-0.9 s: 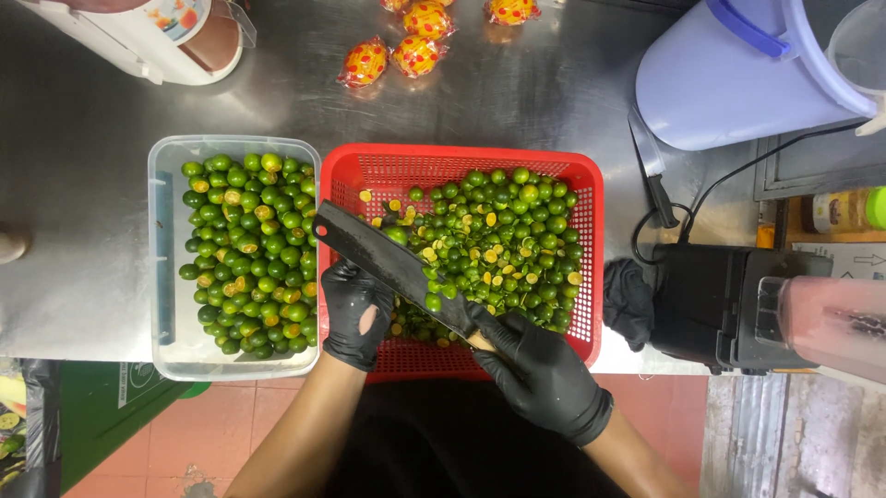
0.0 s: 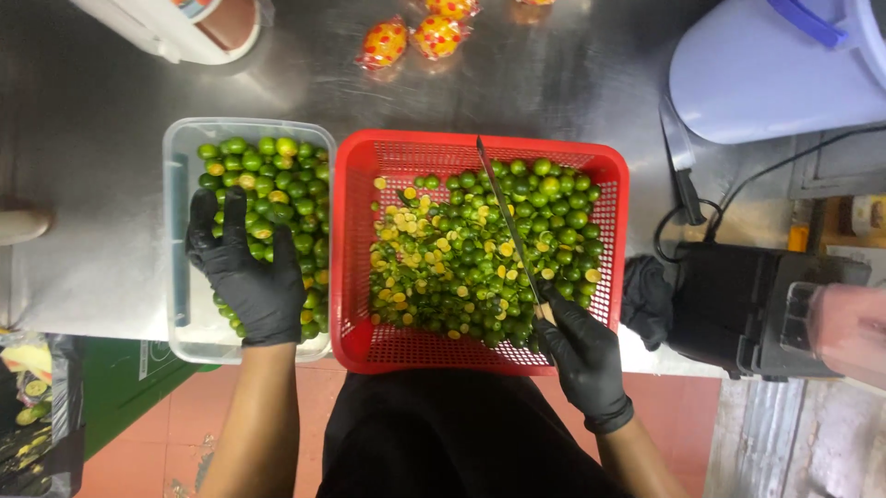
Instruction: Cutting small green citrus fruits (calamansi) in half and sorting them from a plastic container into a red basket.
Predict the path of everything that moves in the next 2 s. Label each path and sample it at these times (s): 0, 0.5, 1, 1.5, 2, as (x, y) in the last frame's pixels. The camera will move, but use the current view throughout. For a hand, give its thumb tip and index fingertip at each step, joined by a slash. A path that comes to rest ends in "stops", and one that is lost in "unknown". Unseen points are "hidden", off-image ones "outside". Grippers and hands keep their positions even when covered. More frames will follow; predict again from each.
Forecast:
cleaver knife with wooden handle: (515, 235) (556, 236) (502, 231) (433, 260) (438, 265)
left hand: (276, 227)/(234, 190) (432, 188)/(434, 183) (422, 239)/(422, 206) (411, 250)/(408, 232) (413, 251)/(410, 234)
right hand: (542, 327)/(544, 291) (570, 331)/(578, 293) (535, 326)/(537, 287) (497, 353)/(498, 303) (504, 353)/(501, 299)

